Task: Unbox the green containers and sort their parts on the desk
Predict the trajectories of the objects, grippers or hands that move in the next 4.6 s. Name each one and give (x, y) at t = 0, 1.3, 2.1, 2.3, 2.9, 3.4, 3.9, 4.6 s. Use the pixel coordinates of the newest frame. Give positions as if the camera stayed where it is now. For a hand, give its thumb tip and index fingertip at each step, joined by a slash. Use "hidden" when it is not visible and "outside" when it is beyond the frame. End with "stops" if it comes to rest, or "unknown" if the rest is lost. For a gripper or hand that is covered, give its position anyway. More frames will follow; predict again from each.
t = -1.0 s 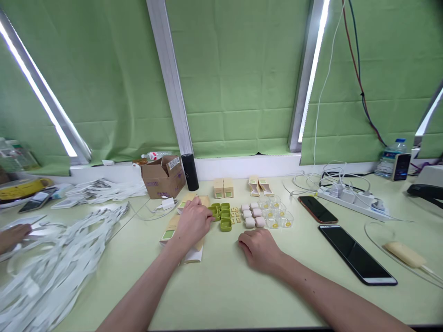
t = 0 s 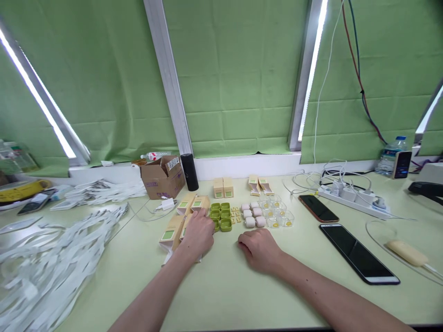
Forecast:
small tan carton with green label: (228, 189) (228, 189) (228, 189) (228, 189) (228, 189) (232, 187) (235, 188) (237, 217)
left hand: (206, 232)/(210, 238) (211, 227)/(211, 232) (221, 194)/(223, 183) (224, 194)/(225, 182) (225, 192)/(228, 187) (230, 187)/(231, 180) (230, 182)/(222, 181) (230, 207)/(223, 209)
right hand: (244, 245)/(246, 250) (236, 248)/(236, 246) (245, 251)/(232, 243) (240, 249)/(230, 244) (237, 250)/(233, 248) (237, 250)/(233, 246) (242, 240)/(235, 236) (246, 229)/(247, 212)

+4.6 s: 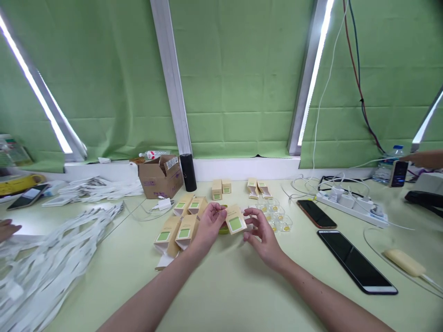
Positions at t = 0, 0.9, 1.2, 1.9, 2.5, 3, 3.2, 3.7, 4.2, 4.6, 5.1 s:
small tan carton with green label: (235, 220) (245, 214) (253, 215) (240, 215) (235, 213) (235, 220) (236, 220) (238, 222) (238, 224) (240, 221) (244, 220)
left hand: (228, 210)/(221, 212) (226, 214)/(223, 213) (225, 216)/(224, 216) (238, 222)/(231, 210) (238, 223)/(226, 209) (224, 227)/(231, 220) (228, 228)/(236, 217) (233, 231)/(242, 217) (237, 233)/(241, 219) (237, 231)/(236, 214) (236, 231)/(239, 214)
right hand: (243, 233)/(245, 215) (255, 215)/(247, 210) (258, 213)/(250, 211) (253, 218)/(253, 208) (249, 222)/(253, 209) (246, 236)/(247, 217) (245, 235)/(247, 213) (246, 231)/(246, 210) (247, 230)/(246, 211) (257, 217)/(257, 206) (266, 209)/(264, 199)

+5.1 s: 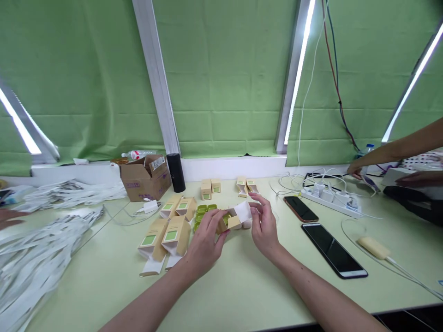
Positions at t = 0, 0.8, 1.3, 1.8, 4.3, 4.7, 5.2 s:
small tan carton with green label: (232, 219) (227, 217) (225, 217) (228, 224) (215, 207) (213, 203) (215, 206)
green square lid with ring pull: (226, 219) (225, 219) (225, 217) hidden (259, 251) (249, 232) (246, 241)
left hand: (225, 230)/(228, 213) (221, 228)/(221, 206) (219, 226)/(220, 205) (227, 231)/(233, 212) (211, 217)/(211, 196) (213, 212)/(205, 195) (209, 212)/(213, 202)
right hand: (254, 208)/(251, 198) (246, 224)/(234, 219) (239, 225)/(231, 216) (237, 222)/(234, 222) (254, 238)/(252, 250) (249, 226)/(240, 230) (248, 232)/(238, 240)

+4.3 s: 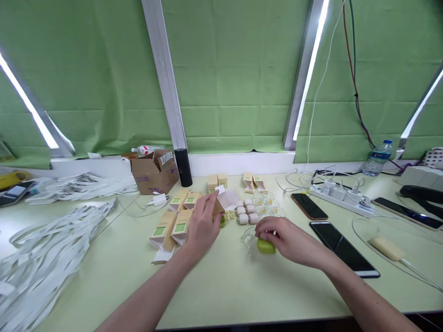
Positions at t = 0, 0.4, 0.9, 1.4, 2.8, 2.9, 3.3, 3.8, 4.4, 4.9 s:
small tan carton with green label: (221, 201) (219, 197) (221, 201) (222, 203) (240, 194) (240, 195) (236, 199) stops
green square lid with ring pull: (266, 245) (256, 227) (253, 235) stops
left hand: (217, 211)/(218, 191) (220, 207)/(212, 189) (216, 206)/(220, 196) (217, 208)/(224, 199) (237, 209)/(233, 193) (236, 209)/(233, 194) (234, 213)/(230, 198) (233, 215)/(229, 200) (232, 217)/(228, 200) (229, 229)/(229, 198)
right hand: (261, 233)/(259, 244) (255, 221)/(247, 224) (254, 227)/(244, 234) (254, 227)/(244, 231) (244, 197)/(242, 201) (244, 197)/(241, 199) (238, 207)/(237, 200) (237, 209)/(237, 203) (236, 210)/(236, 203) (242, 202)/(240, 205)

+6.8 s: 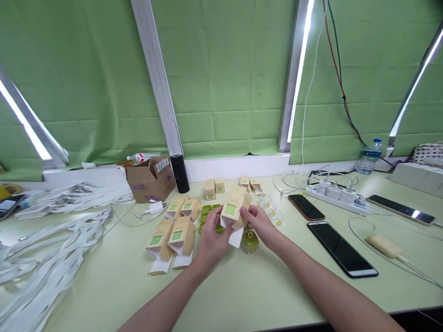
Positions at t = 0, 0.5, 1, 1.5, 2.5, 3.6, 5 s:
small tan carton with green label: (235, 208) (236, 208) (242, 206) (236, 210) (236, 219) (231, 189) (238, 188)
left hand: (234, 223)/(227, 208) (226, 216)/(229, 209) (221, 213)/(224, 210) (224, 214)/(223, 208) (216, 217)/(225, 219) (227, 186)/(226, 185) (233, 197)/(237, 192)
right hand: (240, 208)/(237, 215) (240, 206)/(235, 214) (244, 203)/(239, 205) (240, 207)/(235, 212) (242, 215)/(242, 206) (243, 211)/(239, 209) (257, 196)/(255, 194)

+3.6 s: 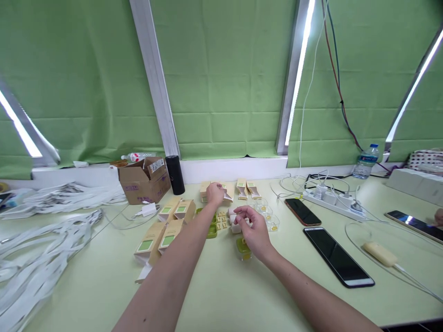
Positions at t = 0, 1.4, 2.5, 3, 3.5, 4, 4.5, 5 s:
green square lid with ring pull: (242, 245) (242, 245) (224, 219) (236, 213) (229, 218) (228, 225) (232, 229) (227, 227)
clear plastic container body: (244, 255) (244, 255) (232, 227) (236, 222) (234, 223) (237, 224) (239, 222) (237, 227)
left hand: (223, 188)/(223, 187) (228, 201)/(233, 195) (225, 220)/(224, 219) (213, 219)/(223, 227) (219, 220)/(220, 218) (221, 224)/(221, 225) (222, 235)/(228, 240) (218, 229)/(222, 233)
right hand: (238, 216)/(234, 214) (253, 200)/(251, 198) (231, 236)/(231, 218) (245, 215)/(238, 221) (237, 224)/(234, 210) (231, 235)/(234, 210) (240, 231)/(237, 214) (237, 234)/(231, 216)

